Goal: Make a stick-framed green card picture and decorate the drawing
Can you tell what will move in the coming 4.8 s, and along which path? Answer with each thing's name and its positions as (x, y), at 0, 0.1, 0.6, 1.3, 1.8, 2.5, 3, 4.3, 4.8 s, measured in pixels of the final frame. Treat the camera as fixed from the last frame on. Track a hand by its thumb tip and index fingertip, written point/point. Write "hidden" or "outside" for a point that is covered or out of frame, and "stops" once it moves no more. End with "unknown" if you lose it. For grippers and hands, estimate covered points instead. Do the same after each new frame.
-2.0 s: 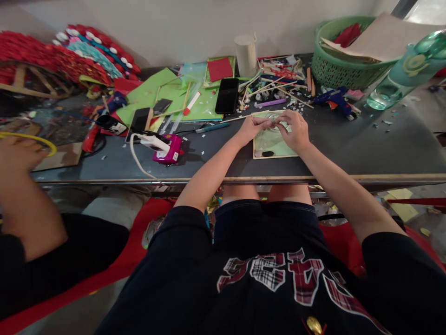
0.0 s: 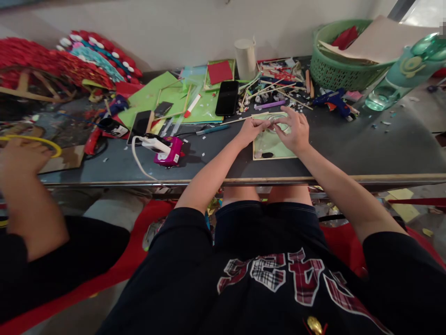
right hand: (273, 124)/(275, 112) (273, 124)/(276, 112) (274, 127)/(275, 114) (273, 126)/(272, 117) (273, 124)/(274, 111) (275, 123)/(275, 115) (276, 125)/(277, 119) (288, 116)/(290, 109) (282, 129)/(279, 128)

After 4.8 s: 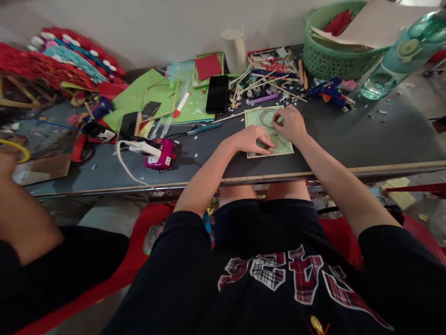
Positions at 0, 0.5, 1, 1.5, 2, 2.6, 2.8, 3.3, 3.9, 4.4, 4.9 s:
left hand: (270, 156)/(274, 151) (273, 153)/(275, 153) (271, 154)/(275, 152) (271, 157)/(275, 149) (247, 117)/(250, 111) (248, 125)/(248, 107) (247, 127)/(247, 109) (251, 125)/(250, 112) (248, 126)/(253, 116) stops
right hand: (277, 123)/(273, 122) (275, 124)/(272, 124) (274, 125)/(270, 124) (276, 123)/(273, 124) (274, 121)/(273, 121) (254, 124)/(254, 104) (251, 128)/(249, 111) (250, 130)/(249, 111) (269, 115)/(264, 112) (264, 136)/(257, 137) (264, 137)/(258, 137)

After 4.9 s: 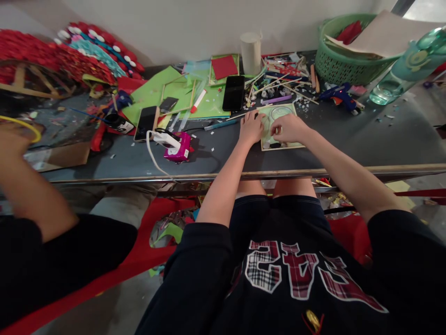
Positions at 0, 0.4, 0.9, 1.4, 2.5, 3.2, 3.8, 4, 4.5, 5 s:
thin white tape roll: (281, 114) (281, 114) (281, 114) (281, 114) (281, 114) (281, 114) (280, 113) (285, 109) (304, 99) (306, 96)
left hand: (260, 124)/(265, 117) (260, 123)/(265, 116) (259, 124)/(264, 116) (259, 124)/(264, 117) (259, 123)/(265, 116) (259, 123)/(265, 116) (256, 122)/(263, 115) (257, 120)/(263, 113) (259, 117)/(263, 116) (266, 91)/(268, 94)
right hand: (276, 136)/(270, 136) (271, 140)/(266, 140) (267, 139)/(265, 140) (268, 142)/(263, 140) (286, 112)/(285, 114) (309, 99)/(305, 99) (282, 122)/(278, 122) (286, 115)/(281, 114) (298, 103)/(296, 102) (295, 106)/(294, 100)

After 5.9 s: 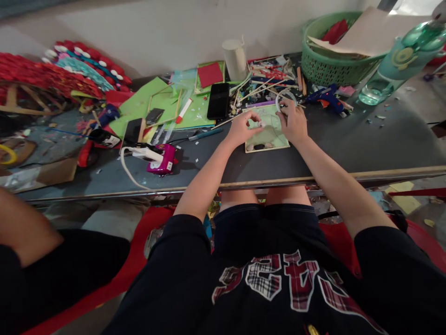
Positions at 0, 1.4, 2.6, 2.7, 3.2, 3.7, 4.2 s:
thin white tape roll: (286, 102) (284, 102) (284, 103) (284, 103) (284, 104) (281, 103) (272, 110)
small white decorative piece: (263, 124) (280, 142) (276, 142) stops
left hand: (265, 128)/(259, 121) (275, 143)/(282, 136) (276, 151)/(279, 139) (275, 152)/(282, 138) (275, 150)/(282, 139) (274, 149)/(279, 142) (275, 148)/(279, 143)
right hand: (277, 110)/(276, 104) (275, 111)/(274, 104) (274, 111)/(274, 103) (275, 111)/(274, 103) (274, 111)/(273, 102) (273, 112)/(273, 103) (273, 120)/(268, 110)

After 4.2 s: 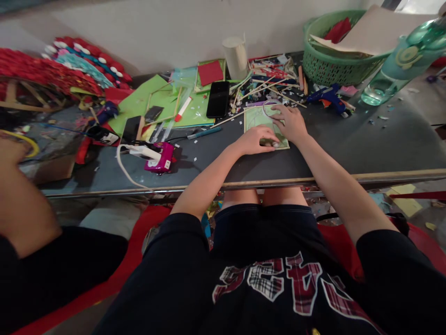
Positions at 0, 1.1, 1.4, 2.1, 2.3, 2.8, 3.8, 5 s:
thin white tape roll: (272, 110) (268, 114) (267, 116) (270, 112) (272, 109) (271, 112) (267, 125) (266, 123)
left hand: (274, 149)/(279, 144) (268, 120)/(266, 105) (267, 119)/(267, 109) (267, 121)/(264, 121) (268, 121)/(264, 123) (268, 123)/(265, 124) (267, 126)/(269, 122) (258, 115)/(265, 119)
right hand: (274, 120)/(268, 110) (265, 125)/(266, 108) (264, 124)/(264, 114) (264, 120)/(266, 120) (265, 121)/(268, 124) (267, 124)/(269, 126) (267, 121)/(273, 125) (264, 117)/(265, 117)

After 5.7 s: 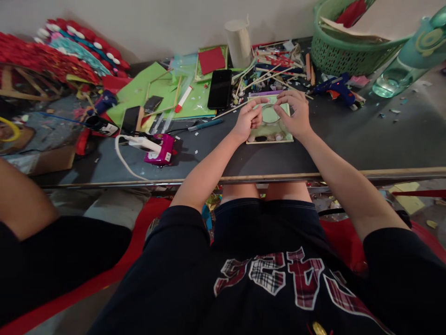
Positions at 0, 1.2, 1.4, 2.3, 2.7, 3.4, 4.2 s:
left hand: (263, 100)/(271, 104) (256, 93)/(272, 106) (255, 92)/(274, 106) (242, 84)/(265, 94) (256, 99)/(257, 105) (265, 105)/(261, 107) (265, 107)/(261, 106)
right hand: (270, 106)/(273, 107) (272, 106)/(273, 107) (272, 108)/(273, 109) (276, 103)/(273, 106) (267, 111)/(269, 110) (268, 110)/(272, 110) (299, 91)/(302, 95)

